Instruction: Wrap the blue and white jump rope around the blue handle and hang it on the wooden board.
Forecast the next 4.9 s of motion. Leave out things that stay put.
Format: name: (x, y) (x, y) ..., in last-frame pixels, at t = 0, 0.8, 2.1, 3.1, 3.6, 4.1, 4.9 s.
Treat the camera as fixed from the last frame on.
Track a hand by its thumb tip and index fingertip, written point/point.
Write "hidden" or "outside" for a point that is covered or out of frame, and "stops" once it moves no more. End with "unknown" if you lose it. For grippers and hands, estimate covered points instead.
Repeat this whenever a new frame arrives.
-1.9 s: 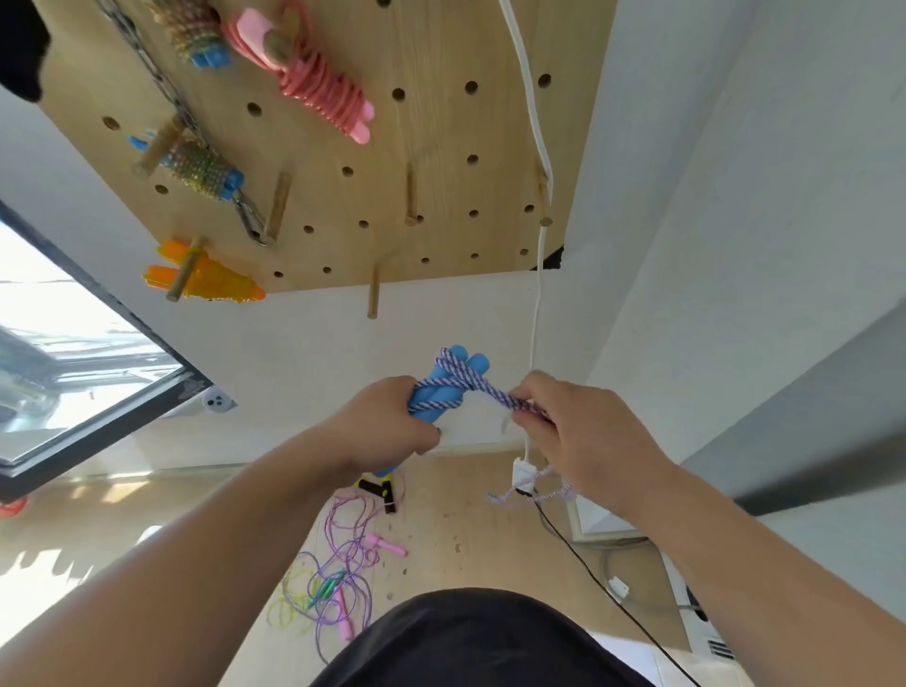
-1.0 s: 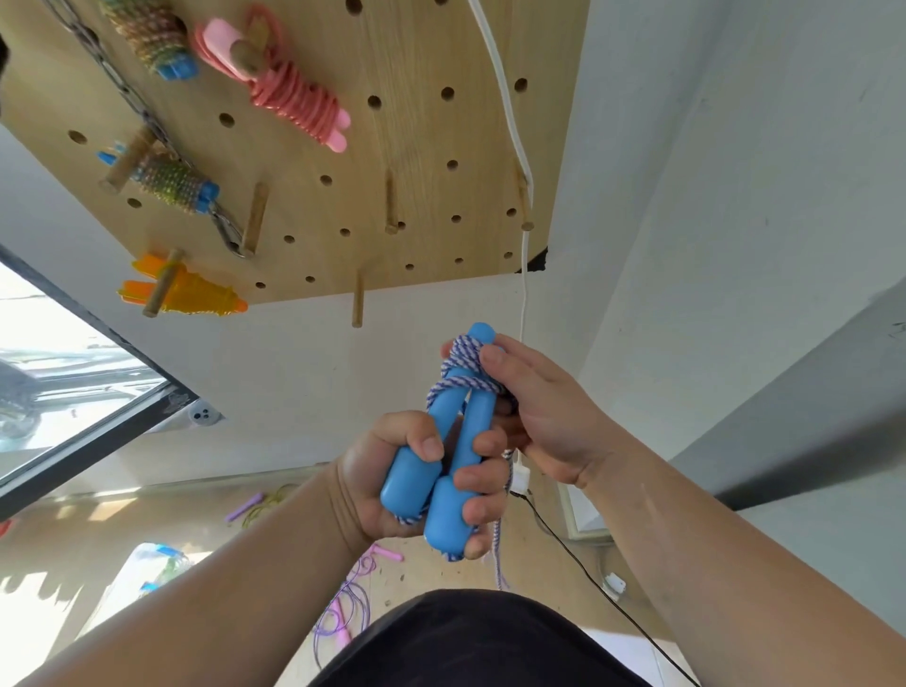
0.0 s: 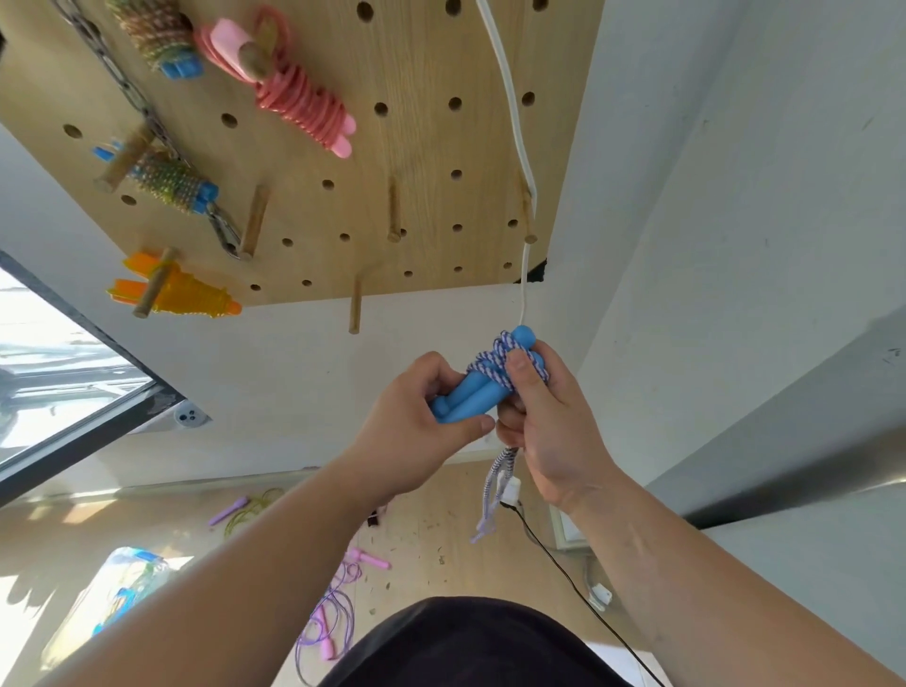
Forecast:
blue and white jump rope with blue handles: (486, 380) (497, 440) (504, 431) (504, 399) (512, 354) (499, 339) (500, 339)
left hand: (488, 423)/(461, 400) (492, 477)/(494, 449) (493, 469)/(501, 437) (513, 426)/(496, 405) (504, 400)/(483, 362) (489, 387)/(467, 345) (499, 399)/(500, 371)
right hand: (513, 350)/(496, 359) (536, 426)/(535, 436) (524, 428)/(518, 441) (518, 354)/(520, 371) (560, 307)/(512, 339) (541, 304)/(522, 357) (558, 344)/(520, 339)

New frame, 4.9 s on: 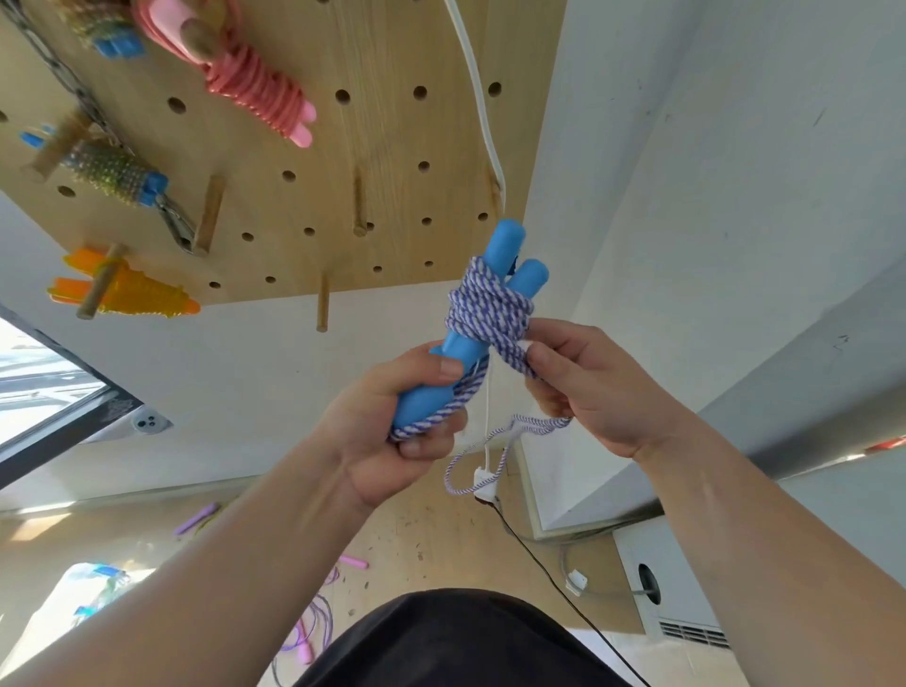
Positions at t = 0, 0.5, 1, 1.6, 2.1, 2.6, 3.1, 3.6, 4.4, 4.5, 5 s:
blue and white jump rope with blue handles: (470, 334) (487, 351) (484, 351) (482, 357) (472, 341) (487, 328) (495, 340) (494, 337) (489, 328) (479, 316) (462, 334)
left hand: (470, 396)/(472, 367) (464, 389)/(480, 388) (478, 425)/(457, 389) (459, 445)/(490, 414) (485, 365)/(499, 383) (483, 373)/(443, 314) (466, 389)/(465, 348) (475, 393)/(459, 366) (458, 373)/(455, 337) (457, 368)/(458, 331) (461, 391)/(455, 358)
right hand: (528, 339)/(491, 334) (502, 342)/(489, 344) (487, 339)/(488, 359) (482, 356)/(489, 339) (488, 320)/(474, 319) (492, 318)/(504, 345) (455, 360)/(492, 311) (456, 344)/(520, 266) (501, 314)/(538, 258) (515, 308)/(537, 266) (500, 341)/(480, 351)

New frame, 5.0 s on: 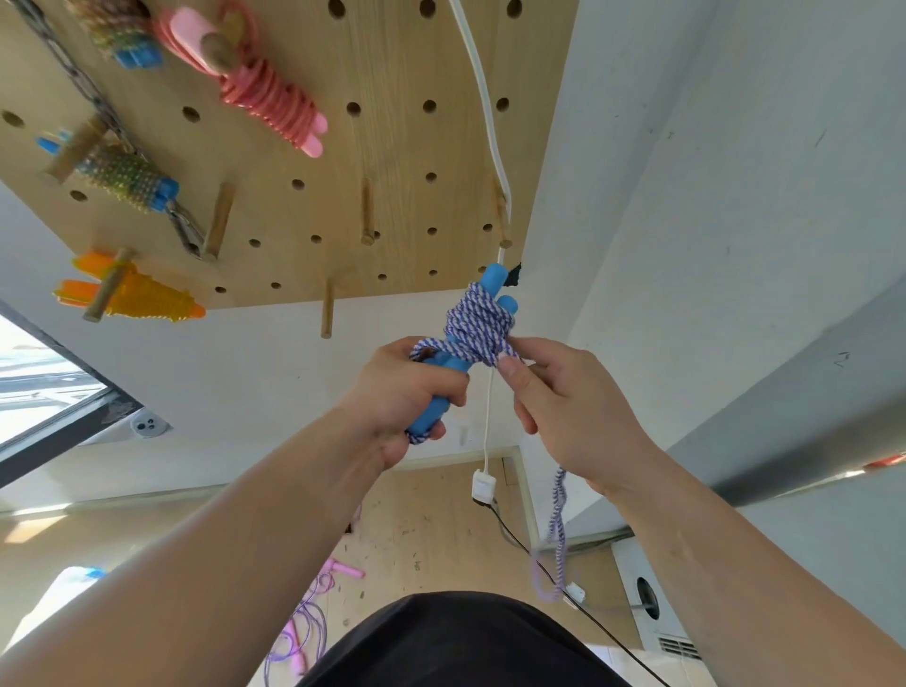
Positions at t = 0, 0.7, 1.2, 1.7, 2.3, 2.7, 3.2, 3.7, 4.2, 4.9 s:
blue and white jump rope with blue handles: (467, 344) (505, 344) (488, 320) (512, 338) (499, 303) (526, 328) (529, 317) (500, 304) (518, 304) (507, 328)
left hand: (465, 401)/(460, 367) (504, 401)/(441, 321) (484, 395)/(465, 369) (495, 372)/(506, 380) (477, 365)/(463, 314) (497, 368)/(539, 400) (535, 415)/(482, 312) (468, 390)/(481, 378) (530, 378)/(474, 293) (511, 368)/(534, 406)
right hand: (506, 351)/(485, 361) (501, 336)/(508, 352) (507, 344)/(488, 331) (510, 336)/(518, 364) (523, 321)/(527, 373) (524, 341)/(534, 372) (529, 331)/(525, 365) (531, 331)/(503, 304) (529, 305)/(535, 331) (517, 342)/(515, 342)

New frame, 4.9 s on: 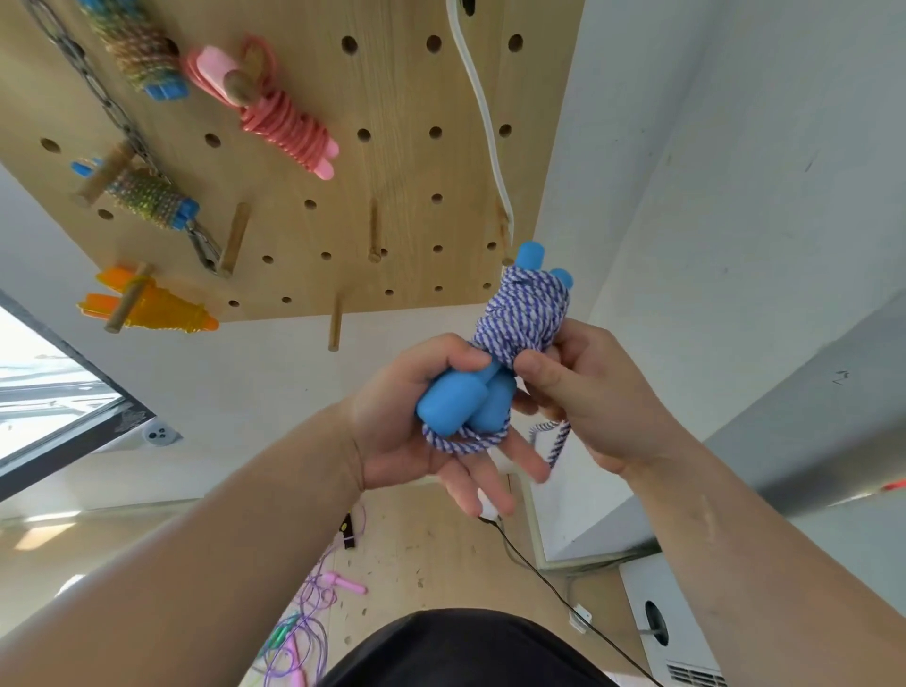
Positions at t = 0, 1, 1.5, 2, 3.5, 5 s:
blue and white jump rope with blue handles: (504, 343) (507, 328) (481, 321) (488, 322) (456, 439) (498, 461)
left hand: (506, 382)/(531, 419) (472, 332)/(504, 359) (449, 322)/(459, 330) (440, 321)/(491, 348) (474, 384)/(463, 383) (535, 429)/(509, 411)
right hand: (513, 357)/(512, 356) (529, 336)/(524, 348) (513, 328)/(521, 350) (507, 335)/(506, 357) (511, 349)/(508, 379) (532, 377)/(551, 388)

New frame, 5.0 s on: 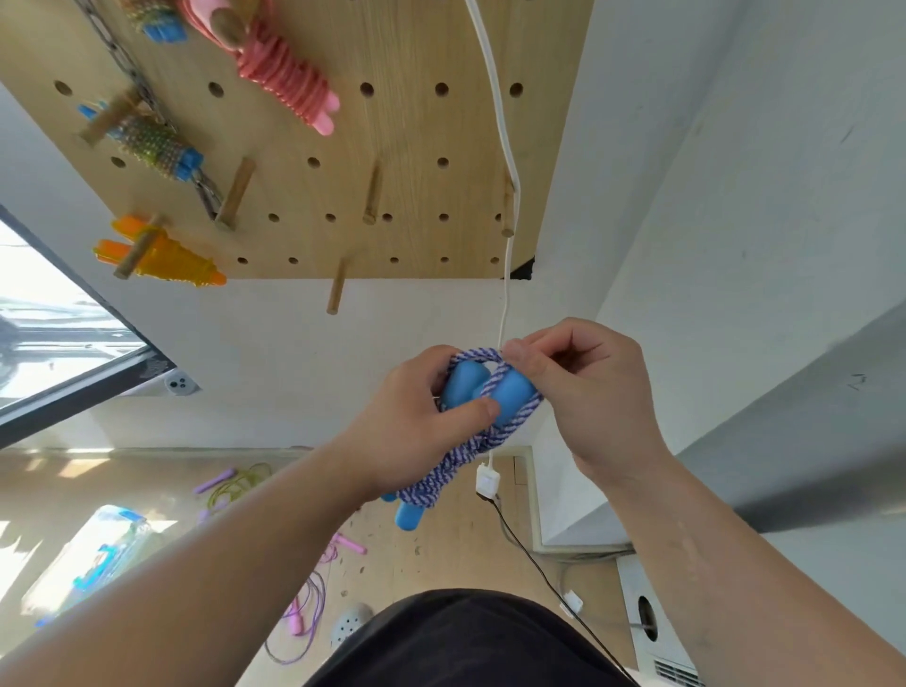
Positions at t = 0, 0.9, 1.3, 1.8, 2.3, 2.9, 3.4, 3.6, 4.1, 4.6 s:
blue and white jump rope with blue handles: (460, 432) (509, 428) (502, 443) (506, 430) (509, 428) (502, 417) (461, 381) (408, 349) (249, 261) (61, 51)
left hand: (500, 403)/(483, 384) (496, 389)/(505, 387) (492, 381)/(523, 393) (534, 412)/(503, 387) (523, 373)/(512, 371) (524, 366)/(508, 364) (463, 341)/(466, 325) (403, 316)/(412, 297) (253, 212)/(266, 227) (57, 36)/outside
right hand: (502, 348)/(522, 362) (511, 389)/(525, 380) (526, 370)/(537, 366) (534, 363)/(536, 369) (522, 380)/(535, 359) (525, 399)/(514, 392) (519, 306)/(502, 308) (432, 295)/(423, 315) (250, 212)/(247, 230) outside/(94, 2)

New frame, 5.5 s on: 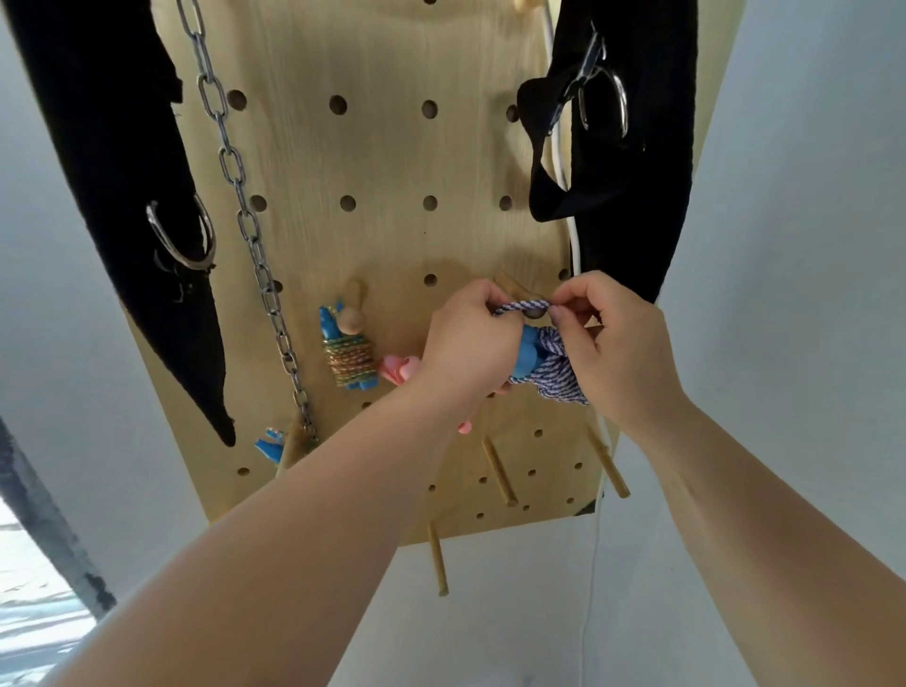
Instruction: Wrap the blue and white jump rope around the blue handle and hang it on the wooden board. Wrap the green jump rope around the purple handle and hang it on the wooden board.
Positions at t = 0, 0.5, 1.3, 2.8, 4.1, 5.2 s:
blue and white jump rope with blue handles: (541, 357) (512, 334) (530, 352) hidden hidden hidden
left hand: (510, 311)/(516, 313) (536, 308)/(518, 299) (499, 423)/(478, 381) outside outside outside
right hand: (558, 305)/(550, 299) (520, 292)/(524, 292) (564, 407)/(559, 387) outside outside outside

